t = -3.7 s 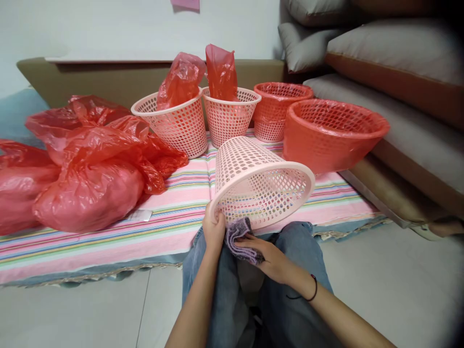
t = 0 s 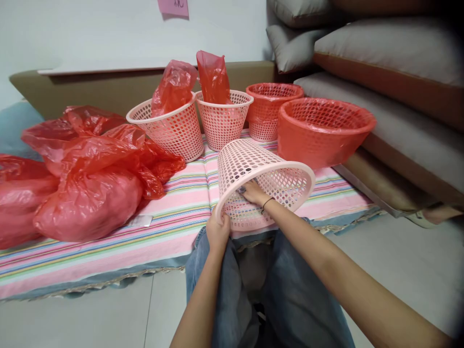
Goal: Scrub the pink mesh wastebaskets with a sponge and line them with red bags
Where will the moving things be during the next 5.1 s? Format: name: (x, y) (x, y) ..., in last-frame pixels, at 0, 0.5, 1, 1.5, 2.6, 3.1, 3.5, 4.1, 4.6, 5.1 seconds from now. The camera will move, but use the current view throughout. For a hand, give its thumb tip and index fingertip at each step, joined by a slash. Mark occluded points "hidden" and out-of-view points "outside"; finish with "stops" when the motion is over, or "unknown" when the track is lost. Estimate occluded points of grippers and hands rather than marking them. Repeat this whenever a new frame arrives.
pink mesh wastebasket: (261, 185) (262, 187) (260, 188) (263, 216) (249, 232) (248, 220) (249, 219) (250, 218) (254, 216) (250, 220)
purple and gray scrubbing cloth: (241, 190) (253, 215) (260, 242) (285, 275) (239, 186) (225, 204) (233, 224) (252, 225) (238, 202) (244, 232)
left hand: (224, 214)/(223, 202) (224, 216)/(221, 206) (223, 217)/(220, 206) (214, 234)/(204, 210) (194, 273)/(183, 251) (219, 260)/(198, 249) (221, 262)/(203, 252) (225, 263)/(203, 253) (227, 262)/(208, 250) (224, 266)/(202, 257)
right hand: (243, 193)/(235, 186) (259, 240)/(245, 219) (268, 269)/(249, 243) (289, 285)/(276, 255) (238, 203)/(228, 184) (220, 219)/(216, 207) (241, 240)/(226, 233) (260, 234)/(244, 214) (236, 217)/(227, 206) (254, 260)/(235, 241)

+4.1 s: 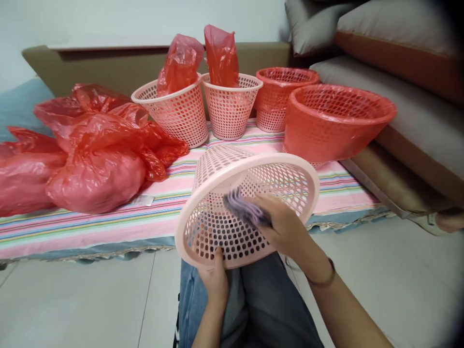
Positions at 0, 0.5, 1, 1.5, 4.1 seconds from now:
pink mesh wastebasket: (245, 205) (249, 203) (245, 206) (253, 199) (237, 206)
purple and gray scrubbing cloth: (246, 210) (236, 189) (239, 218) (247, 272) (226, 208)
left hand: (217, 244)/(197, 233) (219, 243)/(201, 231) (216, 247)/(195, 237) (209, 235)/(187, 221) (248, 334)/(253, 335)
right hand: (253, 219)/(239, 199) (233, 204)/(226, 193) (246, 245)/(229, 225) (253, 306)/(235, 278) (231, 230)/(221, 212)

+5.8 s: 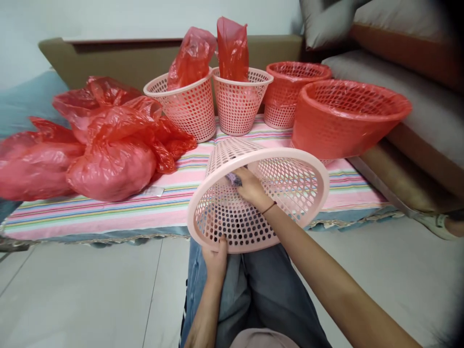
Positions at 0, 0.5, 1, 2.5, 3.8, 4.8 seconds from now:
pink mesh wastebasket: (255, 195) (252, 196) (254, 196) (253, 197) (272, 197) (277, 201)
purple and gray scrubbing cloth: (235, 178) (232, 183) (243, 250) (230, 203) hidden hidden
left hand: (223, 233)/(209, 216) (220, 234)/(208, 220) (218, 235)/(207, 223) (222, 237)/(213, 222) (223, 220)/(222, 200) (293, 179)/(317, 178)
right hand: (238, 187)/(226, 172) (230, 197)/(224, 187) (259, 279)/(230, 251) (228, 216)/(224, 205) unknown

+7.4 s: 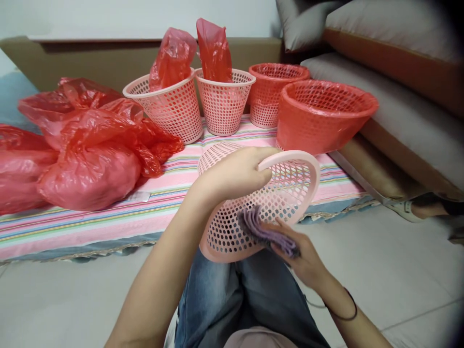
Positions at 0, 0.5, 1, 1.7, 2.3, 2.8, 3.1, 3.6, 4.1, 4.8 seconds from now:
pink mesh wastebasket: (255, 200) (255, 199) (254, 197) (265, 191) (269, 188) (234, 194) (230, 199) stops
purple and gray scrubbing cloth: (265, 233) (256, 220) (250, 211) (257, 229) (243, 225) (218, 243) (239, 251) (211, 191) (212, 192) (237, 263)
left hand: (263, 173)/(286, 169) (262, 174)/(289, 168) (265, 172)/(291, 170) (241, 200)/(232, 162) (224, 221)/(216, 203) (187, 229)/(181, 220) (181, 231)/(175, 222) (186, 230)/(181, 217) (184, 230)/(177, 217) (182, 232)/(175, 223)
right hand: (269, 243)/(259, 226) (236, 190)/(229, 184) (260, 231)/(241, 212) (263, 254)/(245, 232) (237, 244)/(229, 225) (226, 267)/(212, 242) (247, 261)/(236, 242) (215, 198)/(202, 188) (215, 205)/(205, 194) (254, 286)/(228, 266)

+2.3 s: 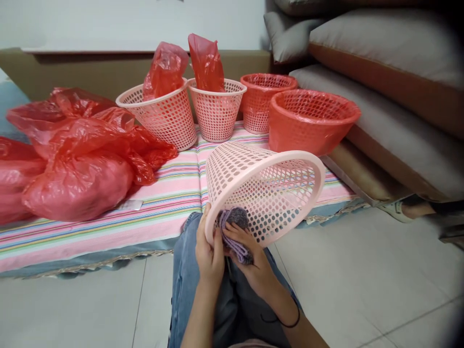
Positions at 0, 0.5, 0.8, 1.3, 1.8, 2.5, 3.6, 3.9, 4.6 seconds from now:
pink mesh wastebasket: (260, 194) (225, 201) (222, 206) (224, 208) (224, 207) (223, 206) (223, 206) (218, 212) (228, 209)
purple and gray scrubbing cloth: (236, 233) (209, 252) (230, 260) (204, 198) (206, 199) (230, 272) (208, 195) (206, 199) (220, 291)
left hand: (216, 229)/(208, 211) (178, 238)/(171, 229) (171, 241)/(165, 232) (176, 240)/(171, 227) (174, 240)/(168, 227) (173, 242)/(165, 233) (180, 238)/(168, 231) (186, 247)/(168, 244) (179, 236)/(174, 220)
right hand: (230, 252)/(221, 233) (218, 277)/(204, 252) (237, 271)/(227, 251) (209, 206)/(196, 195) (209, 212)/(199, 202) (248, 297)/(221, 276) (206, 211)/(201, 195) (214, 217)/(202, 206) (227, 338)/(210, 291)

